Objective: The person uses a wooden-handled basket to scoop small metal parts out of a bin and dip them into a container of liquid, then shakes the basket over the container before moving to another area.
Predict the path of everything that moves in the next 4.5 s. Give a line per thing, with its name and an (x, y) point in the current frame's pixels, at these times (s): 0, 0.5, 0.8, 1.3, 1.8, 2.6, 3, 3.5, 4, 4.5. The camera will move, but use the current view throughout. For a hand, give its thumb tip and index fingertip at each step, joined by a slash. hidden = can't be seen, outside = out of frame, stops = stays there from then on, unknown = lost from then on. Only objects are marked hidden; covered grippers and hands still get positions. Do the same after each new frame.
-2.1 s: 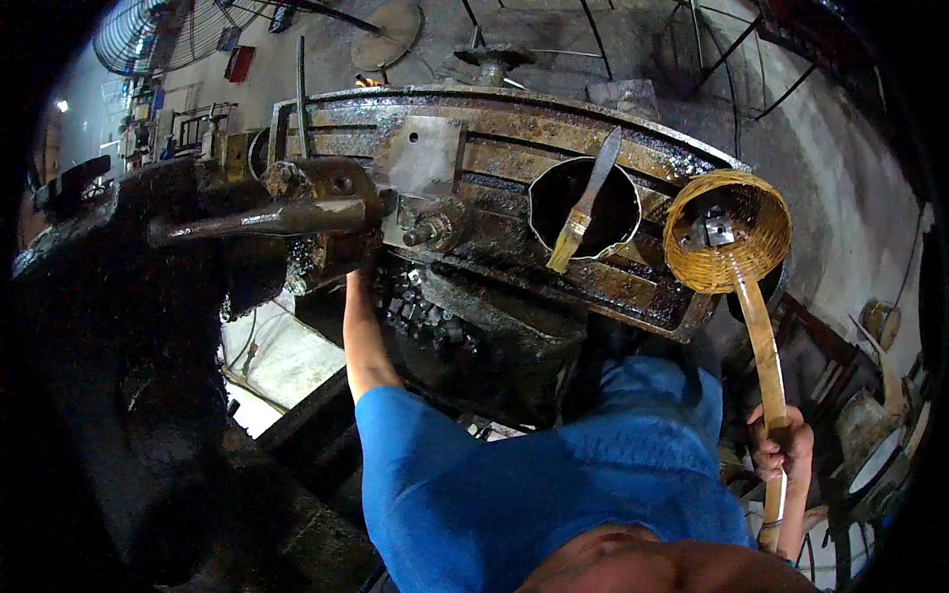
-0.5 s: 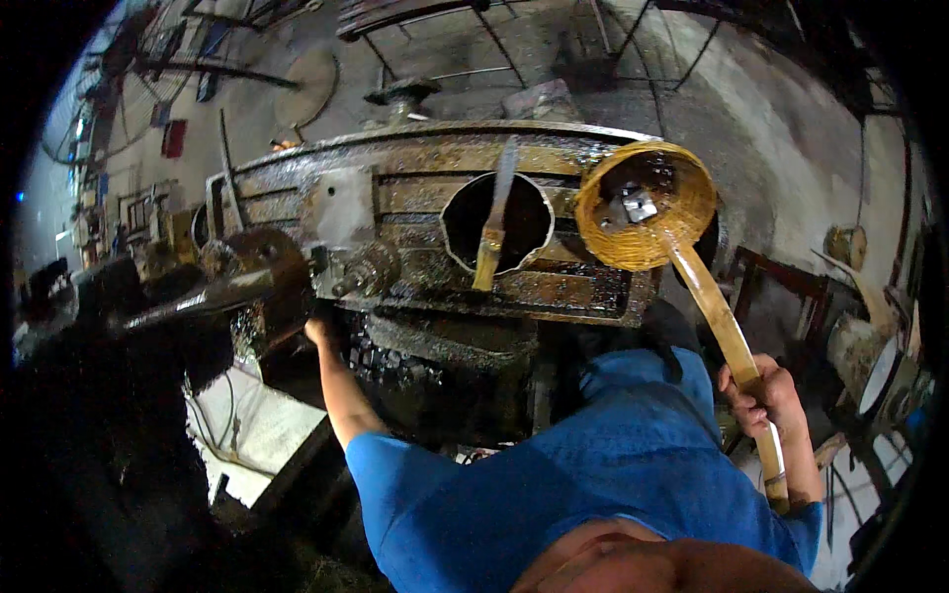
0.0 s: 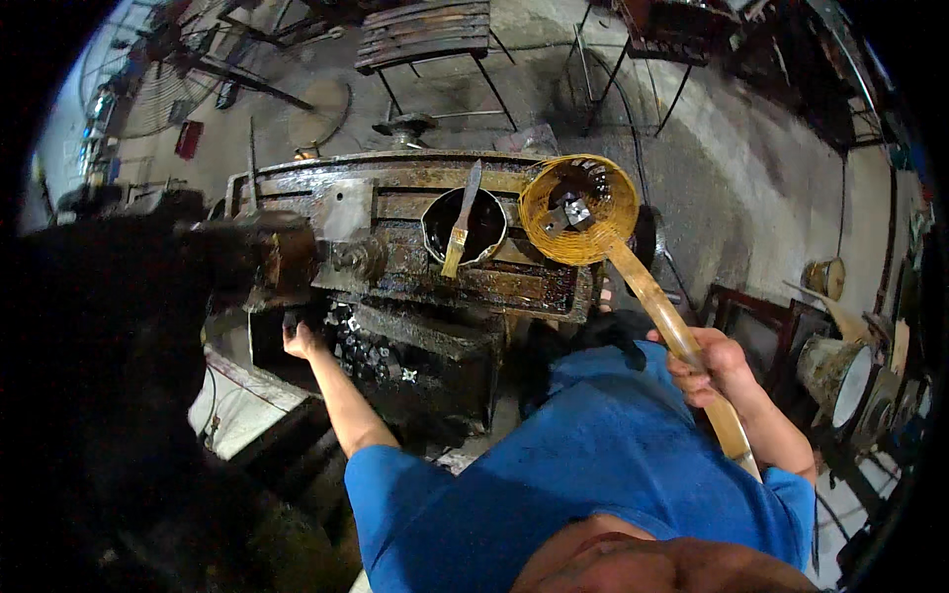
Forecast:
handful of small metal parts: (292, 323) (532, 244) (580, 226) hidden hidden hidden hidden hidden hidden hidden
handful of small metal parts: hidden hidden hidden hidden hidden (333, 317) (330, 313) (318, 310) (311, 335) (433, 321)
left hand: (304, 318)/(291, 316) (519, 263)/(512, 235) (558, 242)/(555, 211) (342, 331)/(324, 305) (343, 322)/(330, 308) (344, 321)/(330, 306) (337, 319)/(326, 312) (329, 312)/(320, 303) (313, 330)/(298, 326) (442, 328)/(410, 298)
right hand: (698, 360)/(657, 338) (717, 317)/(675, 312) (715, 303)/(678, 304) (721, 324)/(679, 318) (710, 351)/(670, 340) (697, 366)/(659, 351) (699, 359)/(657, 354) (700, 368)/(663, 351) (695, 349)/(660, 339) (704, 318)/(668, 320)

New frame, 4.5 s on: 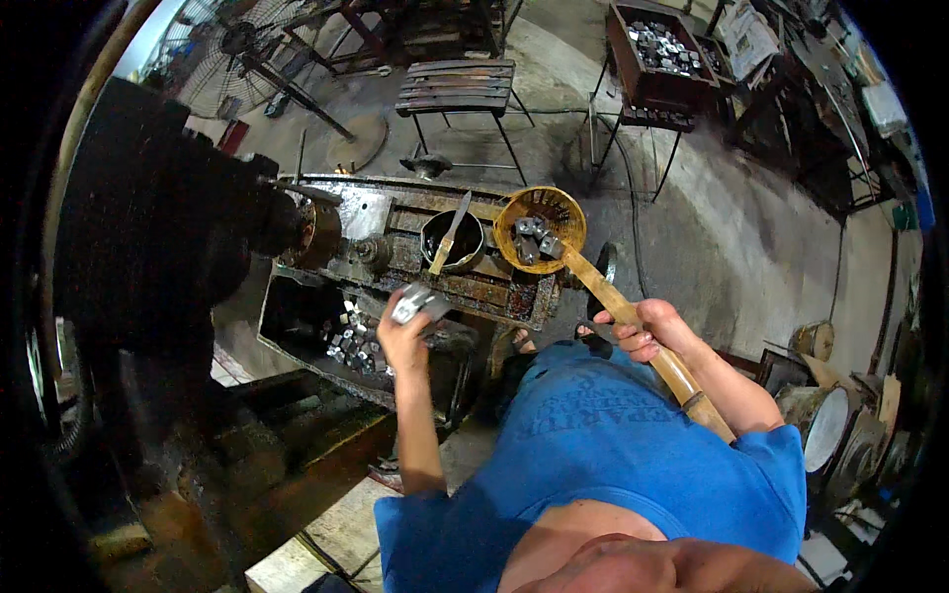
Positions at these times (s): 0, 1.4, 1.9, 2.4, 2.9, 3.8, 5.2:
handful of small metal parts: hidden hidden hidden (362, 305) (358, 306) (353, 306) (364, 330)
left hand: (425, 311)/(406, 285) (365, 305)/(342, 292) (365, 311)/(352, 297) (367, 312)/(359, 303) (358, 309)/(353, 305) (355, 308)/(348, 304) (372, 329)/(360, 323)
right hand: (635, 317)/(604, 319) (653, 303)/(618, 313) (654, 302)/(617, 318) (652, 304)/(618, 320) (646, 323)/(614, 324) (639, 328)/(608, 331) (635, 311)/(607, 316)

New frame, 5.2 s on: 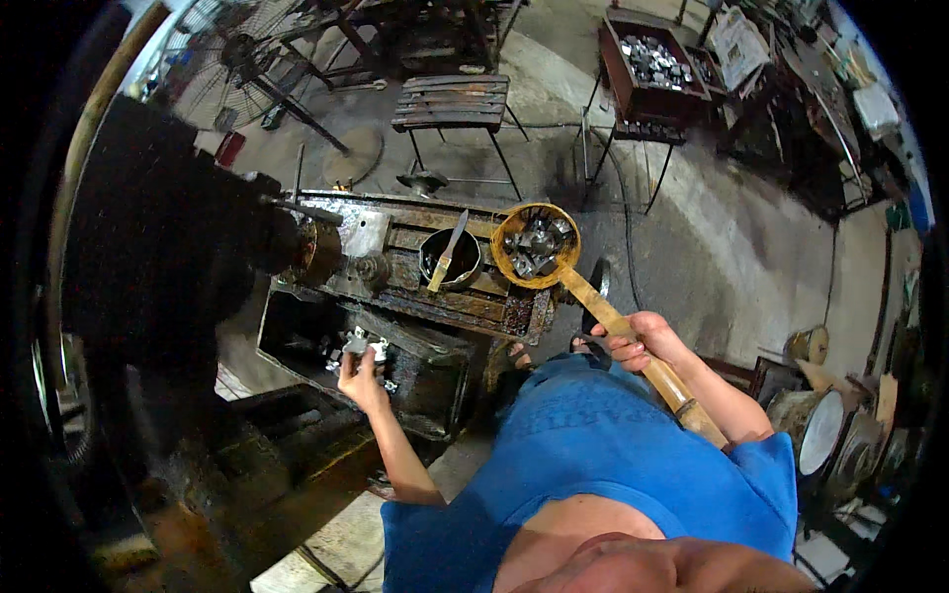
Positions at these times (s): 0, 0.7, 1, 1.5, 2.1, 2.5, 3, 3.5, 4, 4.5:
handful of small metal parts: (363, 347) (536, 236) hidden hidden hidden hidden hidden hidden hidden hidden
left hand: (371, 346)/(359, 340) (537, 242)/(535, 222) (454, 264)/(445, 251) (358, 343)/(347, 327) (362, 349)/(361, 325) (364, 341)/(353, 325) (366, 335)/(353, 327) (359, 336)/(355, 324) stops
right hand: (628, 326)/(600, 331) (627, 315)/(602, 324) (632, 313)/(603, 324) (643, 310)/(612, 321) (647, 316)/(616, 327) (645, 324)/(613, 332) (640, 334)/(607, 335) (638, 335)/(607, 336) (637, 329)/(607, 333) (641, 328)/(612, 332)

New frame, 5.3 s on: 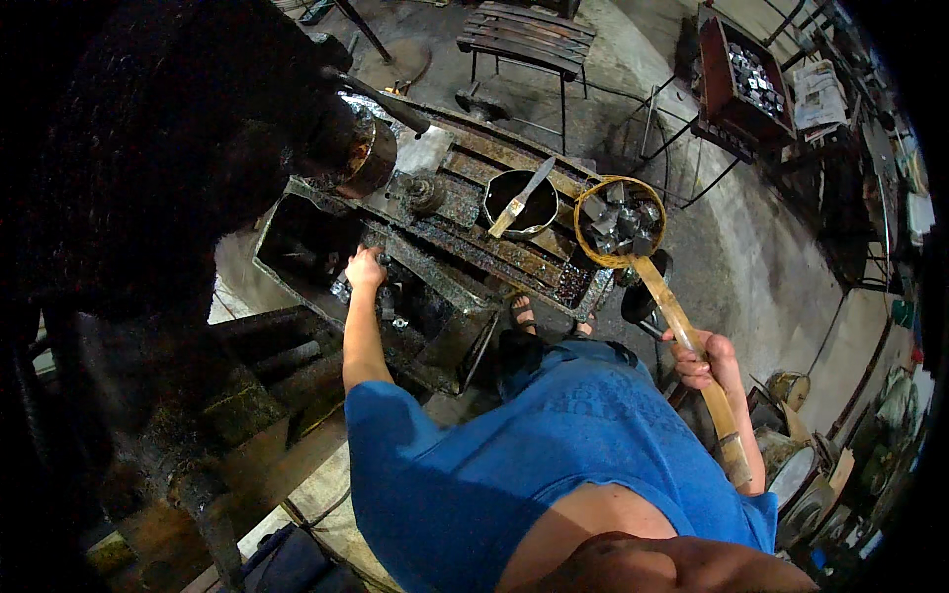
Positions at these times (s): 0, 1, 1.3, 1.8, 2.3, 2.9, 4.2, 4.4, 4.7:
wicker basket scoop with wooden handle: (632, 242) (644, 249) (650, 252) (652, 246) (655, 256) (671, 270) (786, 483) (775, 467) (773, 458)
handful of small metal parts: (374, 252) (611, 223) (632, 209) hidden hidden hidden hidden hidden hidden
left hand: (381, 270)/(377, 249) (589, 242)/(618, 229) (622, 219)/(634, 215) (623, 270)/(639, 255) (609, 261)/(624, 250) (647, 333)/(653, 320) (804, 428)/(803, 420) (796, 439)/(797, 431) (792, 443)/(791, 444)
right hand: (704, 347)/(672, 335) (696, 331)/(669, 329) (695, 320)/(665, 322) (706, 307)/(676, 316) (714, 349)/(689, 347) (716, 399)/(688, 374) (755, 501)/(759, 491) (753, 480)/(756, 472) (755, 472)/(759, 463)

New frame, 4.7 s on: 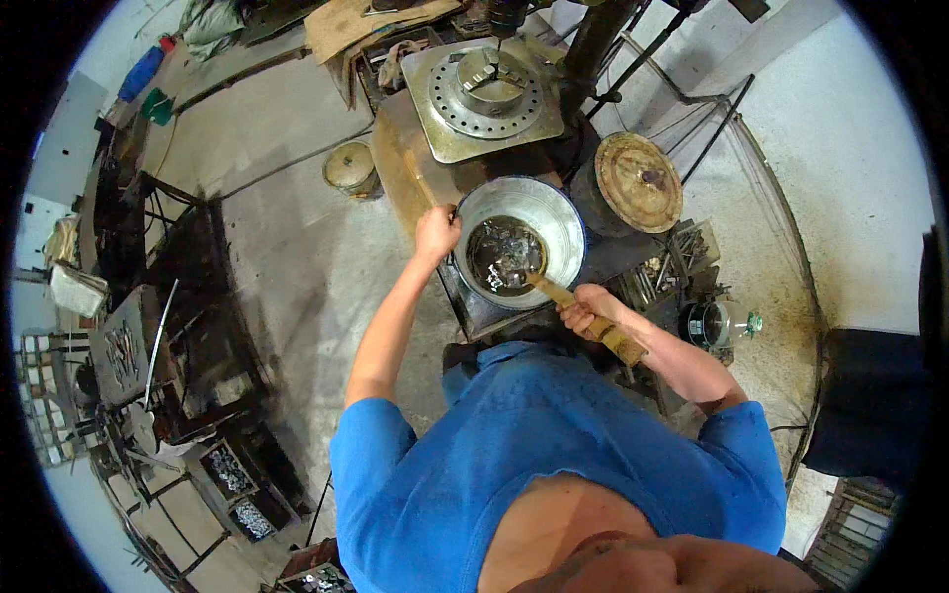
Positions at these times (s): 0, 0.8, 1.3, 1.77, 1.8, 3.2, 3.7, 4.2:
wicker basket scoop with wooden handle: (523, 268) (551, 288) (536, 278) (538, 283) (535, 284) (524, 268) (515, 277) (516, 282)
galvanized metal bucket: (519, 242) (543, 259) (543, 255) (538, 259) (537, 260) (520, 251) stops
left hand: (460, 222)/(457, 213) (490, 224)/(487, 213) (485, 222)/(481, 215) (482, 226)/(479, 219) (480, 227)/(477, 220) (458, 232)/(457, 221) stops
right hand: (572, 299)/(558, 306) (595, 326)/(581, 329) (586, 317)/(574, 326) (591, 320)/(579, 328) (590, 320)/(576, 327) (576, 297)/(563, 307) (574, 299)/(561, 308) (582, 294)/(570, 309)

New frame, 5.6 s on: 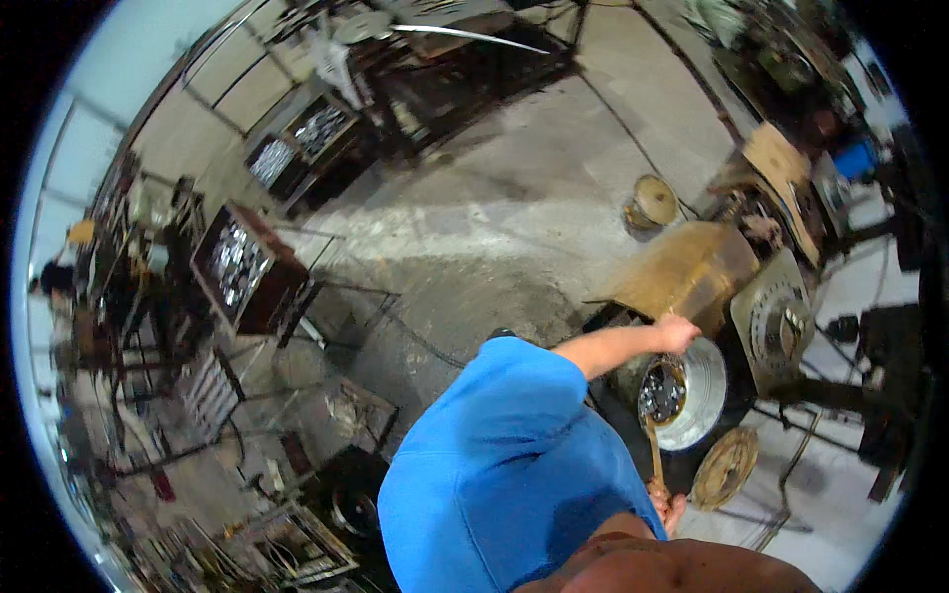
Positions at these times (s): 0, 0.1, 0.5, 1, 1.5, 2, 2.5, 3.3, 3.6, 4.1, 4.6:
wicker basket scoop with wooden handle: (660, 403) (658, 407) (663, 394) (660, 396) (667, 405) (682, 419) (679, 430) (677, 431) (680, 437) (682, 448) (680, 445)
galvanized metal bucket: (682, 391) (683, 393) (686, 389) (683, 393) (676, 398) (673, 386) (672, 380) (670, 378) (670, 369) (666, 358) (667, 360)
left hand: (686, 343)/(693, 337) (688, 346)/(693, 340) (688, 342)/(694, 337) (689, 345)/(695, 337) (679, 350)/(676, 346) (689, 331)/(690, 328) (689, 325)/(688, 320) (690, 321)/(687, 317) (688, 317)/(688, 312) stops
right hand: (676, 499)/(658, 486) (682, 492)/(664, 481) (689, 459)/(674, 455) (686, 460)/(676, 459) (659, 503)/(646, 483) (638, 538)/(627, 509) (630, 546)/(620, 515) (625, 543)/(614, 517) (623, 534)/(612, 511) (613, 518)/(607, 503) (616, 509)/(609, 502)

